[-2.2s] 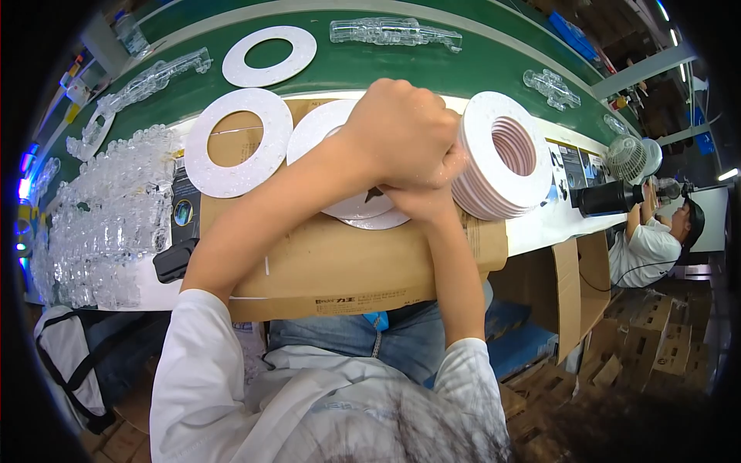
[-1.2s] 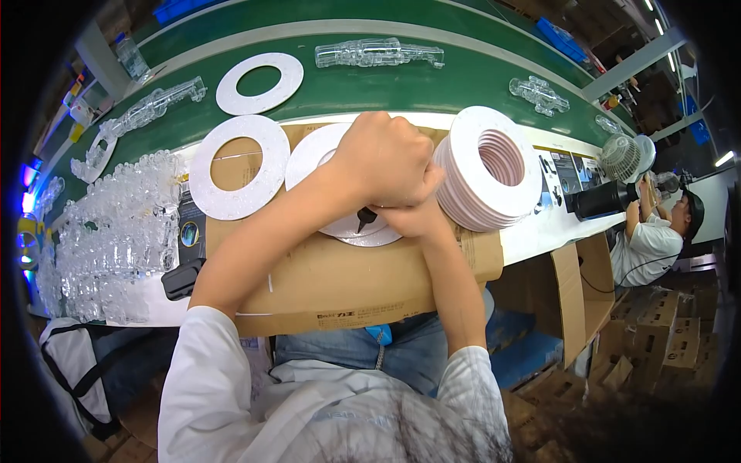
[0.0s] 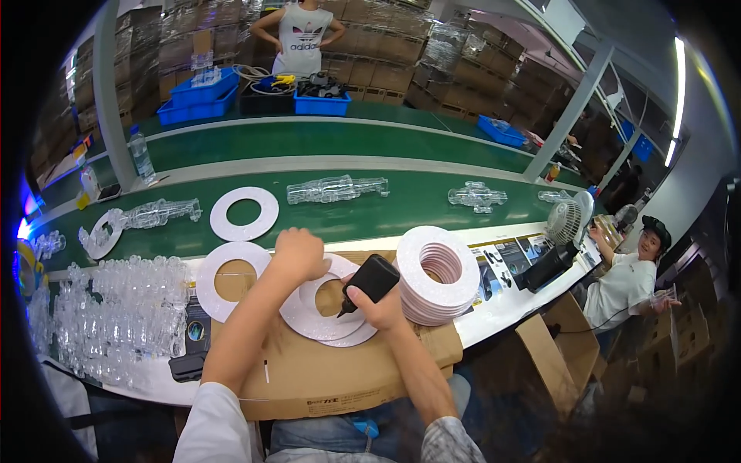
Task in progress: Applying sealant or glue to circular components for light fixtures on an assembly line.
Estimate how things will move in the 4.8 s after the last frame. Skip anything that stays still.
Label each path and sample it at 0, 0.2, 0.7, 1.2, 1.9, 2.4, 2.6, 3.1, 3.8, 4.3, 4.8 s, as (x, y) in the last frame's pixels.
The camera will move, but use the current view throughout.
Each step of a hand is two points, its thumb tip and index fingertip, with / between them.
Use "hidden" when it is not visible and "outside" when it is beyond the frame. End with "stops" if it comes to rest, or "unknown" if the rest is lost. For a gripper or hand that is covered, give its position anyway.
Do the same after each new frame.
black glue bottle: (370, 281) (372, 284) (385, 284) (385, 273) (363, 285) (360, 287) (362, 286) (375, 278) (368, 281) (368, 287) (358, 280)
left hand: (325, 264)/(308, 254) (318, 276)/(304, 262) (331, 274)/(323, 259) (330, 280)/(322, 262) (329, 279)/(323, 261) (328, 279)/(323, 263) (328, 278)/(324, 262) (325, 278)/(319, 261) (325, 277)/(319, 261) (322, 278)/(320, 266) (320, 275)/(312, 258)
right hand: (349, 291)/(350, 280) (349, 292)/(350, 280) (363, 287)/(365, 275) (362, 275)/(366, 267) (344, 294)/(349, 287) (341, 294)/(346, 291) (343, 297)/(346, 286) (355, 285)/(359, 278) (349, 290)/(353, 284) (346, 294)/(353, 287) (338, 288)/(344, 285)

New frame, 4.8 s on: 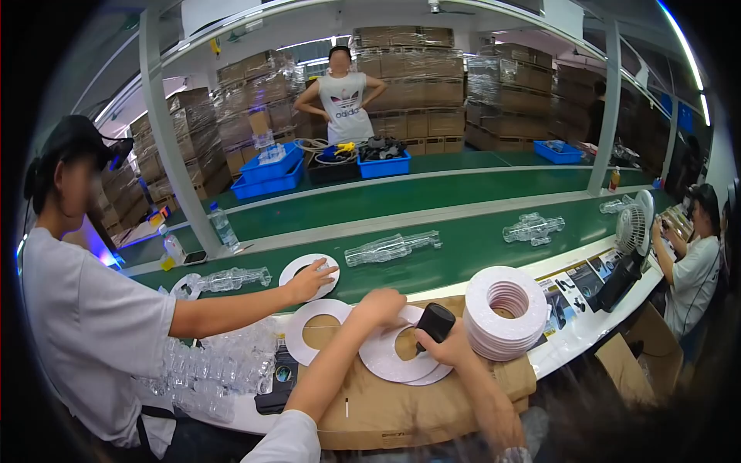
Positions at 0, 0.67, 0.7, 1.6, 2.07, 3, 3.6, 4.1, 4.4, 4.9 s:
black glue bottle: (434, 325) (442, 333) (443, 332) (444, 325) (445, 330) (433, 329) (422, 340) (422, 338) (422, 339) (437, 335)
left hand: (402, 325)/(395, 310) (443, 302)/(467, 290) (444, 303)/(468, 291) (450, 286)/(460, 278) (458, 289)/(466, 288) (456, 279)/(461, 282) (456, 286)/(456, 288) (456, 300)/(454, 298) (455, 312)/(456, 303) (459, 322)/(444, 310)
right hand: (416, 334)/(422, 330) (421, 342)/(423, 332) (422, 342)/(423, 331) (426, 336)/(429, 315) (429, 341)/(428, 321) (416, 343)/(417, 325) (408, 358)/(415, 331) (408, 356)/(416, 333) (409, 356)/(411, 340) (420, 347)/(423, 327)

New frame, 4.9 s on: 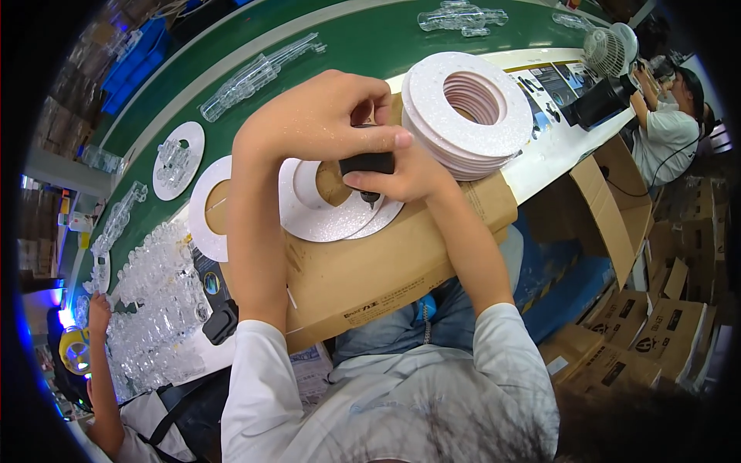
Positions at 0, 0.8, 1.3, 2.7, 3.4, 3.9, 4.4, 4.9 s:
black glue bottle: (367, 162) (365, 155) (366, 154) (381, 128) (386, 128) (382, 126) (390, 127) (398, 128)
white glittery ring: (330, 184) (330, 184) (330, 184) (341, 180) stops
left hand: (397, 138)/(370, 123) (375, 161)/(341, 132) (376, 159)/(344, 131) (311, 159)/(299, 134) (310, 158)/(300, 134) stops
right hand: (349, 186)/(345, 154) (347, 182)/(358, 173) (349, 189)/(350, 167) (358, 144)/(370, 143) (357, 143)/(366, 139) (355, 136)/(368, 141) unknown

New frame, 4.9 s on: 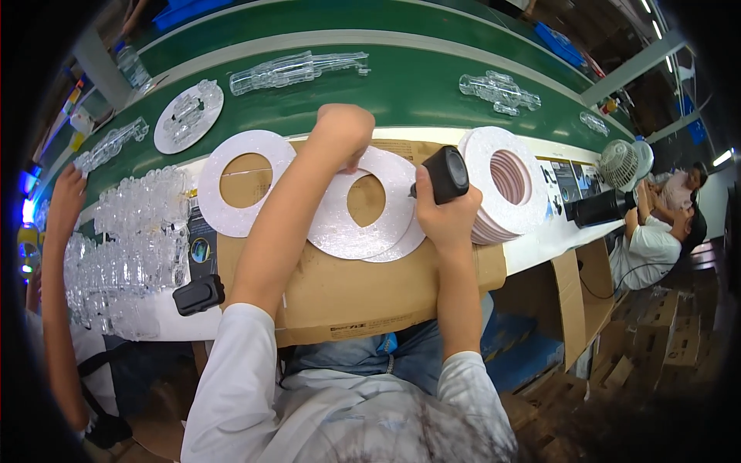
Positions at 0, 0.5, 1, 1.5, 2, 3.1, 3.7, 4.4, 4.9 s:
black glue bottle: (443, 176) (439, 171) (439, 172) (444, 175) (439, 175) (441, 174) (461, 211) (451, 228) (440, 206)
white glittery ring: (362, 200) (365, 200) (366, 200) (368, 200) (369, 199) (367, 198) (363, 197) (389, 74) (403, 82)
left hand: (347, 170)/(345, 145) (347, 170)/(345, 146) (346, 167)/(349, 152) (347, 167)/(350, 151) (351, 163)/(350, 152) (352, 166)/(352, 152) (349, 162)/(361, 135) (400, 52)/(410, 47) (409, 80)/(404, 72)
right hand: (417, 171)/(426, 177) (417, 168)/(424, 177) (415, 169)/(424, 177) (420, 170)/(429, 179) (415, 175)/(426, 182) (417, 174)/(429, 174) (436, 204)/(439, 176) (423, 215)/(429, 195) (409, 199)/(417, 175)

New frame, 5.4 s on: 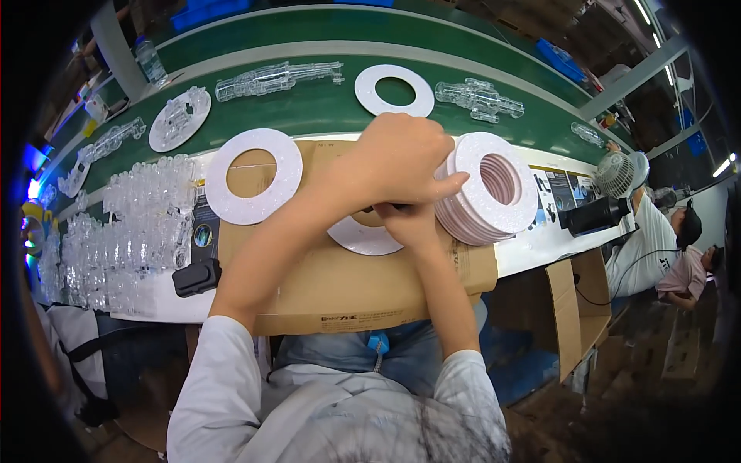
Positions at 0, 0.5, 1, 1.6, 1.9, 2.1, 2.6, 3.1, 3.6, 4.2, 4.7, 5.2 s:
black glue bottle: (394, 205) hidden hidden hidden hidden hidden hidden hidden (368, 230) (364, 231) (365, 229) (376, 223)
left hand: (456, 176)/(424, 162) (438, 173)/(415, 169) (420, 172)/(404, 168) (429, 177)/(406, 171) (421, 193)/(398, 179) (408, 188)/(390, 180) (404, 188)/(384, 182) (418, 195)/(396, 181) (423, 187)/(399, 183) (420, 191)/(397, 183) (422, 193)/(403, 183) (428, 186)/(408, 181)
right hand: (369, 198)/(378, 165) (356, 208)/(365, 170) (351, 208)/(365, 163) (351, 206)/(361, 167) (349, 203)/(352, 176) (347, 212)/(347, 188) (343, 217)/(347, 186) (355, 218)/(359, 186) (363, 222)/(367, 187) (360, 221)/(366, 189) (366, 214)/(370, 182) (374, 211)/(388, 178)

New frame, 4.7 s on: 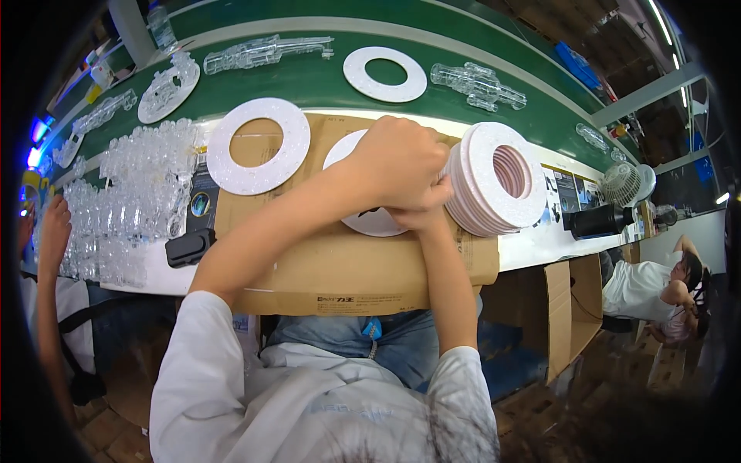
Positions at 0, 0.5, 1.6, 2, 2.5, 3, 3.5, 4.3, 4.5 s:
black glue bottle: (373, 210) (385, 204) hidden hidden (405, 208) (441, 188) (463, 171) (450, 191) (450, 194)
left hand: (437, 179)/(418, 167) (444, 172)/(424, 165) (451, 179)/(432, 166) (454, 176)/(441, 171) (452, 171)/(436, 168) (469, 151)/(459, 142) (368, 155)/(370, 140) (370, 148)/(381, 141) (369, 147)/(379, 142)
right hand: (374, 194)/(383, 162) (384, 192)/(402, 159) (388, 196)/(406, 164) (401, 198)/(424, 160) (404, 197)/(419, 163) (409, 186)/(420, 161) (458, 182)/(447, 136) (508, 173)/(452, 176) (504, 169)/(455, 182)

